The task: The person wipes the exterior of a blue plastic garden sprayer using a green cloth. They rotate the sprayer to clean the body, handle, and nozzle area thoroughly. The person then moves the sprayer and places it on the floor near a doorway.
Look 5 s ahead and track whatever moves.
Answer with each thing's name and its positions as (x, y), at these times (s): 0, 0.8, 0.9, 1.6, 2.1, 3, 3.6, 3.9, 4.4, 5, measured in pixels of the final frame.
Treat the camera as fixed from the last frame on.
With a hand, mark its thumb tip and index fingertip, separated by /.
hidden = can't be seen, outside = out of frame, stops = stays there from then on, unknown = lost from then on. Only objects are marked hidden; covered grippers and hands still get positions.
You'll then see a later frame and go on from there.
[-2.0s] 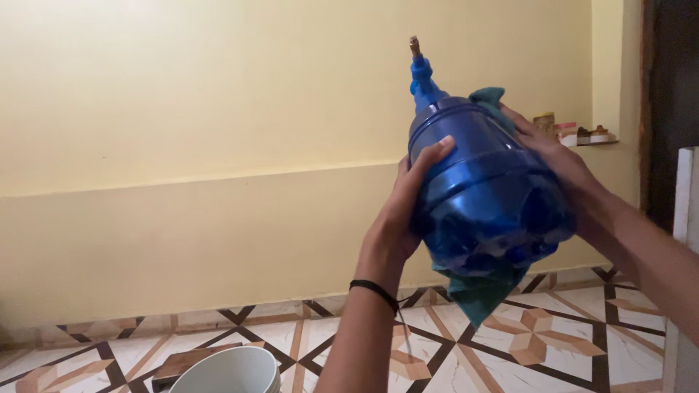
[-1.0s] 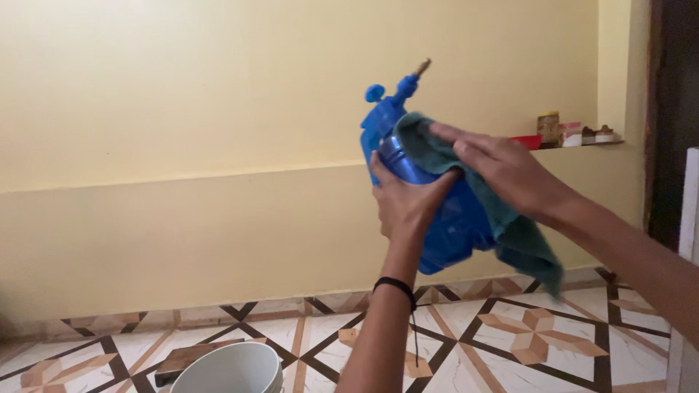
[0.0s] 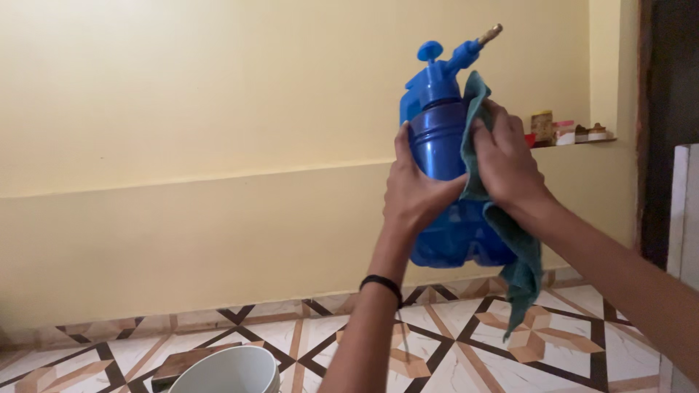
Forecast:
blue plastic garden sprayer: (452, 169) (433, 181) (448, 188) (421, 170) (430, 181) (431, 173) (405, 166) (430, 177) (400, 176) (440, 175)
green cloth: (497, 210) (480, 221) (513, 234) (503, 208) (486, 237) (493, 233) (460, 225) (495, 243) (455, 224) (501, 237)
left hand: (471, 175)/(400, 123) (455, 175)/(388, 148) (459, 186)/(402, 149) (446, 169)/(377, 145) (453, 173)/(383, 146) (453, 160)/(384, 142) (427, 161)/(366, 140) (446, 177)/(383, 137) (420, 155)/(360, 142) (436, 167)/(399, 137)
right hand: (482, 119)/(484, 101) (469, 130)/(467, 140) (476, 125)/(455, 144) (442, 130)/(457, 114) (472, 138)/(474, 143) (473, 133)/(469, 144) (444, 117)/(459, 109) (477, 145)/(451, 156) (440, 143)/(431, 112) (488, 127)/(462, 140)

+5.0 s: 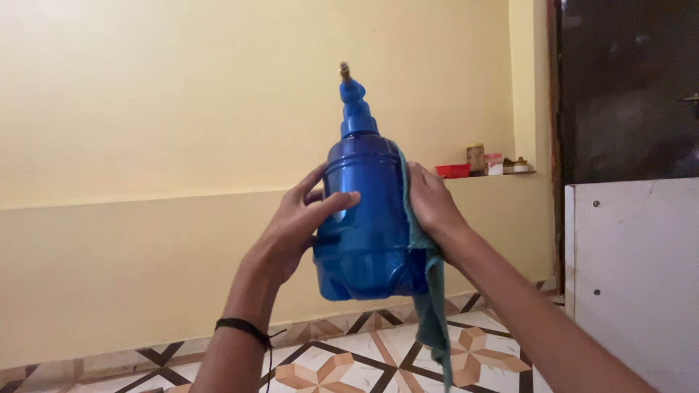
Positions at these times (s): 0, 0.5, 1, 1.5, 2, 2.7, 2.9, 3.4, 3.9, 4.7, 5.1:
blue plastic garden sprayer: (366, 204) (329, 208) (363, 206) (345, 200) (327, 189) (353, 187) (356, 198) (342, 202) (324, 198) (318, 209) (345, 207)
green cloth: (426, 262) (419, 215) (413, 233) (403, 243) (382, 244) (423, 252) (403, 243) (407, 233) (365, 234) (420, 212) (421, 256)
left hand: (358, 199)/(330, 166) (325, 172)/(295, 176) (361, 182)/(343, 174) (338, 172)/(327, 170) (329, 155)/(303, 162) (345, 163)/(307, 148) (351, 167)/(320, 154) (329, 155)/(317, 154) (323, 149)/(282, 170) (301, 158)/(286, 181) (322, 160)/(320, 161)
right hand: (412, 160)/(391, 170) (330, 177)/(328, 140) (388, 133)/(379, 134) (372, 150)/(359, 121) (358, 170)/(353, 133) (398, 142)/(390, 140) (380, 156)/(383, 123) (375, 138)/(365, 123) (342, 180)/(344, 133) (330, 179)/(326, 143) (380, 150)/(371, 153)

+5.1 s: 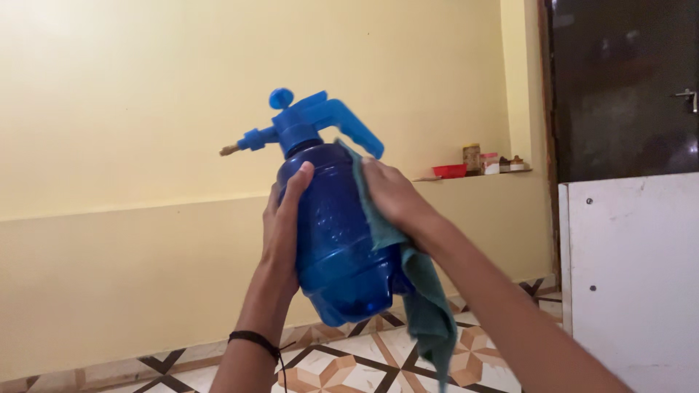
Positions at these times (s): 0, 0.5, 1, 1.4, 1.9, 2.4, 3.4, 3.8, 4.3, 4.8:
blue plastic garden sprayer: (332, 216) (311, 215) (336, 211) (346, 231) (323, 211) (306, 203) (300, 206) (282, 211) (319, 202) (316, 206)
green cloth: (411, 262) (414, 234) (422, 284) (414, 279) (372, 249) (389, 272) (402, 264) (341, 257) (402, 252) (376, 290)
left hand: (306, 171)/(306, 171) (305, 166)/(277, 190) (309, 167)/(296, 172) (341, 177)/(315, 180) (318, 170)/(288, 169) (282, 172)/(280, 170) (255, 172)/(265, 171) (230, 196)/(258, 192) (268, 190)/(313, 177) (274, 203)/(281, 212)
right hand: (366, 158)/(359, 161) (322, 195)/(328, 156) (380, 186)/(359, 207) (383, 180)/(379, 184) (350, 176)/(345, 142) (348, 165)/(351, 161) (379, 151)/(373, 174) (324, 184)/(322, 152) (398, 132)/(378, 136) (404, 195)/(381, 199)

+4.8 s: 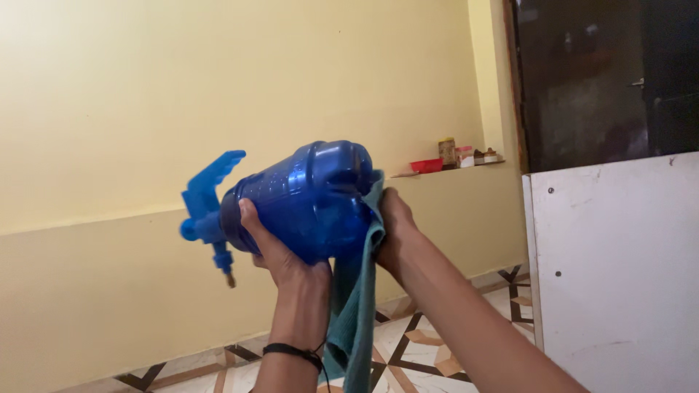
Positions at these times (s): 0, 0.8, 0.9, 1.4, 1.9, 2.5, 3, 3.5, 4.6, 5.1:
blue plastic garden sprayer: (289, 205) (285, 180) (287, 180) (307, 195) (325, 252) (335, 276) (313, 294) (300, 291) (291, 288) (290, 283)
green cloth: (356, 286) (344, 321) (343, 321) (390, 310) (390, 212) (421, 265) (369, 302) (355, 286) (349, 286) (343, 290)
left hand: (242, 205)/(254, 213) (327, 181)/(225, 163) (332, 179)/(231, 157) (335, 196)/(266, 148) (353, 255)/(309, 188) (332, 190)/(330, 210) (278, 174)/(281, 222) (244, 176)/(271, 207) (224, 178)/(258, 203) (223, 174)/(255, 198)
right hand: (380, 189)/(357, 194) (374, 220)/(338, 215) (376, 222)/(339, 216) (387, 208)/(362, 213) (421, 135)/(403, 161) (351, 162)/(368, 176) (326, 162)/(325, 195) (295, 203)/(293, 191) (294, 219)/(276, 195) (290, 206)/(280, 205)

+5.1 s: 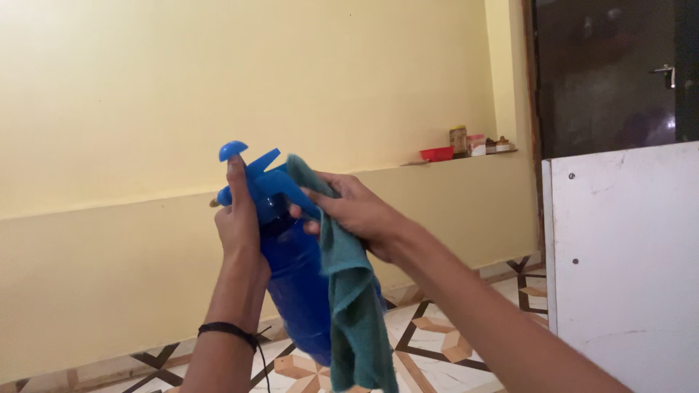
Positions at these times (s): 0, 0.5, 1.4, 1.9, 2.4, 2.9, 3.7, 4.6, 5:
blue plastic garden sprayer: (297, 269) (309, 272) (302, 276) (311, 275) (288, 272) (302, 274) (296, 271) (291, 271) (280, 281)
green cloth: (349, 275) (365, 286) (363, 298) (382, 299) (358, 282) (360, 268) (351, 282) (368, 277) (355, 275)
left hand: (232, 159)/(262, 184) (241, 165)/(270, 195) (251, 164)/(263, 204) (252, 163)/(272, 208) (267, 156)/(255, 205) (270, 154)/(270, 201) (290, 154)/(273, 198) (295, 149)/(280, 199) (300, 157)/(285, 205)
right hand: (297, 191)/(287, 191) (308, 182)/(301, 188) (318, 204)/(313, 210) (319, 191)/(323, 219) (307, 169)/(321, 175) (305, 174)/(308, 174) (352, 147)/(348, 181) (317, 167)/(326, 158) (322, 174)/(334, 175)

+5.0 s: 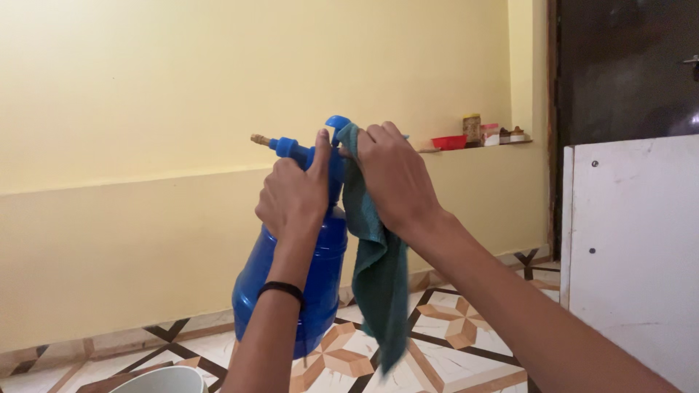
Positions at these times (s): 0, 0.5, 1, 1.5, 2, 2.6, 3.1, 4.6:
blue plastic garden sprayer: (300, 257) (280, 253) (284, 253) (288, 247) (284, 263) (291, 264) (278, 261) (290, 254)
green cloth: (377, 253) (375, 242) (383, 257) (394, 256) (424, 223) (424, 233) (387, 228) (406, 265)
left hand: (326, 133)/(306, 182) (342, 145)/(316, 190) (332, 137)/(316, 185) (335, 127)/(320, 174) (340, 149)/(319, 188) (335, 146)/(317, 186) (323, 141)/(310, 183) (353, 152)/(331, 190)
right hand: (348, 150)/(360, 153) (398, 108)/(396, 139) (351, 140)/(361, 127) (362, 133)/(362, 112) (396, 113)/(410, 105) (388, 104)/(408, 90) (390, 106)/(399, 114) (378, 132)/(369, 160)

